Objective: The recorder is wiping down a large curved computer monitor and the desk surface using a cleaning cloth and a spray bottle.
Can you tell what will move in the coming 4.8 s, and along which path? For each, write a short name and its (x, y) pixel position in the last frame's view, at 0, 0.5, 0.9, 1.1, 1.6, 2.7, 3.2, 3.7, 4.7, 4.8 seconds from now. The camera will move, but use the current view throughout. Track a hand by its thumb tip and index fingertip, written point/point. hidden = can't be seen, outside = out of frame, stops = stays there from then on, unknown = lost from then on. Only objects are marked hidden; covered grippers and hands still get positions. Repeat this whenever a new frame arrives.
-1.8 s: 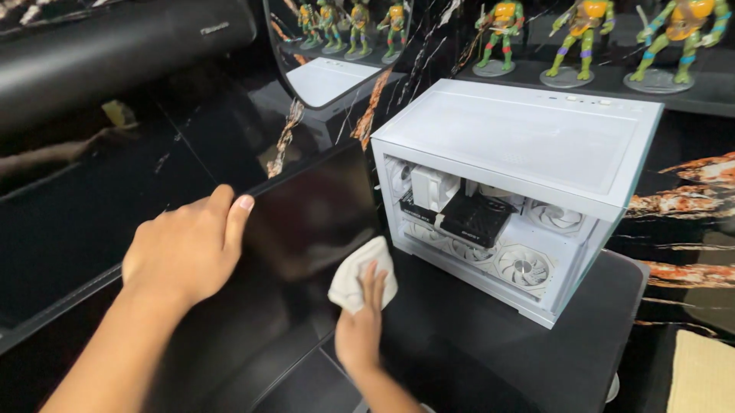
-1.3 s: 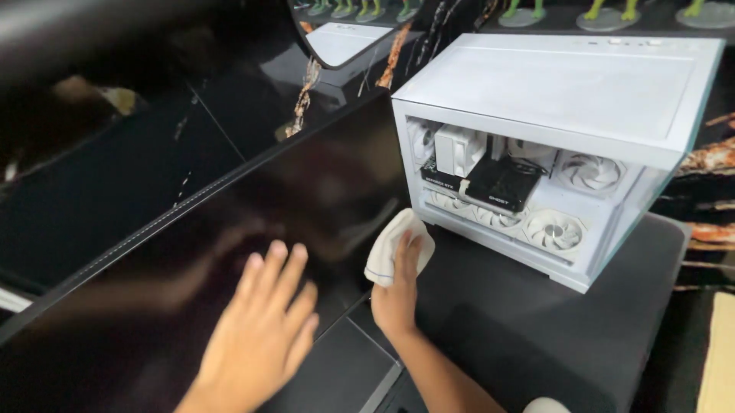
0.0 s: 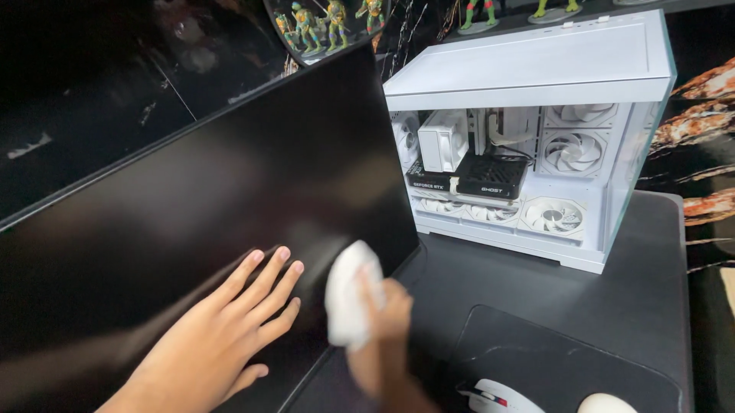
white cleaning cloth with blue stripes: (351, 293) (390, 269) (359, 292) (371, 292) (378, 266) (407, 208) (368, 141) (347, 113) (166, 234) (47, 411)
left hand: (267, 380)/(295, 299) (272, 387)/(302, 302) (279, 382)/(304, 293) (268, 295)/(257, 222) (168, 177)/(138, 201) (141, 147)/(121, 168) (159, 152)/(140, 174) (157, 151)/(136, 177) outside outside
right hand: (363, 302)/(364, 273) (388, 286)/(398, 272) (362, 320)/(373, 286) (369, 301)/(390, 289) (364, 288)/(379, 276) (396, 223)/(413, 215) (353, 184)/(368, 142) (347, 165)/(363, 120) (185, 254)/(184, 219) outside/(13, 388)

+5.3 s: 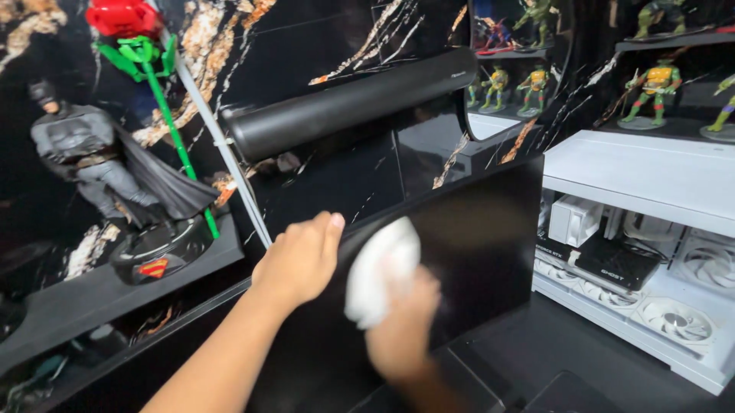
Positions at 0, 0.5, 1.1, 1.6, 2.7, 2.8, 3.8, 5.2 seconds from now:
white cleaning cloth with blue stripes: (380, 268) (459, 214) outside outside hidden hidden outside outside
left hand: (337, 221)/(327, 238) outside outside outside unknown
right hand: (380, 300)/(384, 261) (443, 243)/(461, 218) outside outside unknown

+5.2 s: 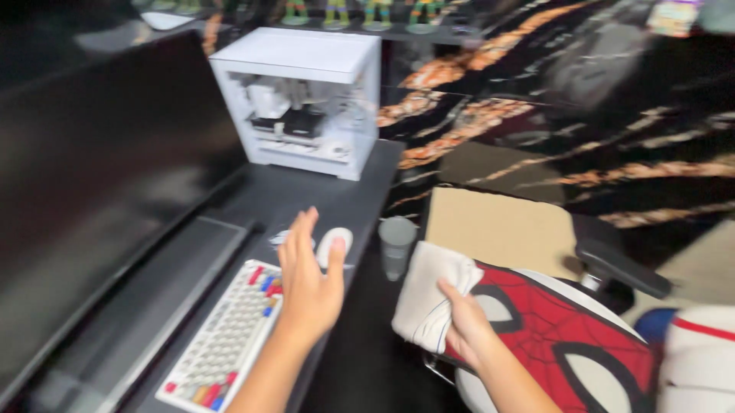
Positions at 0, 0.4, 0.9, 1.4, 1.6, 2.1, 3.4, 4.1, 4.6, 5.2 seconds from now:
white cleaning cloth with blue stripes: (433, 295) (489, 253) (459, 266) (460, 254) (511, 253) (475, 265) (439, 260) (430, 262) (419, 243) (324, 228)
left hand: (338, 243)/(310, 211) (458, 225)/(462, 222) (429, 238)/(449, 231) (411, 212)/(418, 216) (402, 212)/(417, 228) (420, 214)/(407, 219) (434, 256)/(411, 243) (416, 286)/(414, 275) (434, 295)/(423, 278) (124, 328)/(121, 324)
right hand: (437, 283)/(423, 277) (490, 270)/(478, 256) (550, 257)/(541, 254) (495, 267)/(491, 254) (535, 239)/(506, 233) (516, 243)/(478, 239) (455, 244)/(422, 241) (442, 247)/(412, 244) (432, 243)/(406, 239) (326, 213)/(312, 207)

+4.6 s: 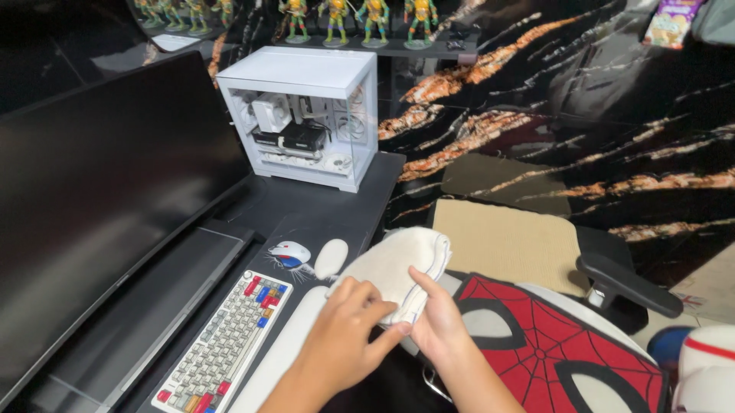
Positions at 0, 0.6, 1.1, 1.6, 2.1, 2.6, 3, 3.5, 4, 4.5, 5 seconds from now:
white cleaning cloth with blue stripes: (397, 271) (301, 252) (108, 326) outside outside outside (55, 233) outside outside (36, 352) (36, 387)
left hand: (405, 329)/(396, 310) (86, 353)/(85, 348) outside outside outside outside outside outside outside outside outside
right hand: (413, 270)/(389, 263) (302, 237)/(292, 229) (94, 297)/(99, 302) outside outside outside (20, 270)/(60, 244) outside/(0, 344) outside outside/(5, 370) outside/(24, 396)

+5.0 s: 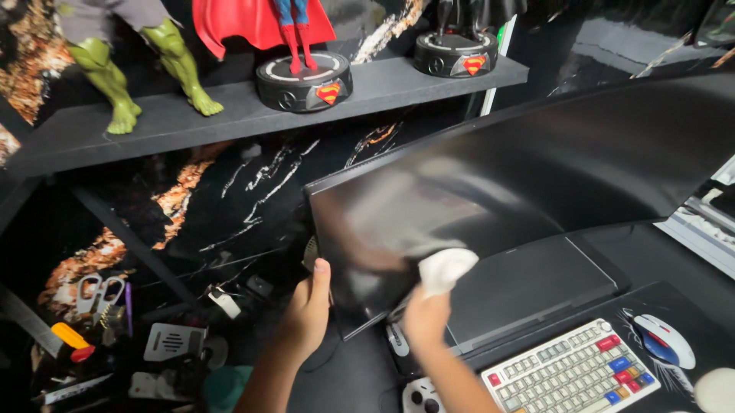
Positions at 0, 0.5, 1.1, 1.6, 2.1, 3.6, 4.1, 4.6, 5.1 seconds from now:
white cleaning cloth with blue stripes: (444, 271) (360, 314) (395, 232) (505, 218) (507, 214) (599, 128) (632, 157) (652, 186) (666, 192)
left hand: (318, 263)/(328, 302) (321, 254)/(335, 286) (321, 256)/(331, 282) (323, 260)/(333, 290) unknown
right hand: (423, 286)/(433, 268) (340, 323)/(340, 316) (380, 248)/(407, 223) (487, 202)/(480, 207) (475, 216)/(497, 206) (568, 130)/(588, 140) (605, 150)/(605, 167) (633, 166)/(626, 181) (649, 171)/(643, 185)

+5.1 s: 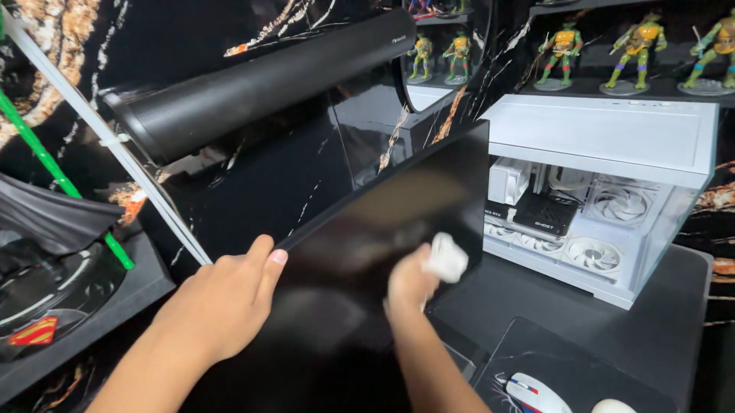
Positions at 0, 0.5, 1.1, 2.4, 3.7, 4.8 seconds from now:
white cleaning cloth with blue stripes: (444, 259) (471, 268) (493, 252) (492, 150) (483, 215) (478, 204)
left hand: (278, 256)/(262, 266) (355, 200)/(339, 209) (391, 175)/(373, 192) (400, 182)/(391, 177) (410, 179)/(398, 168) (412, 179)/(402, 172)
right hand: (418, 250)/(427, 256) (452, 250)/(454, 258) (475, 230)/(474, 238) (469, 167)/(488, 155) (461, 225)/(475, 216) (455, 221)/(471, 206)

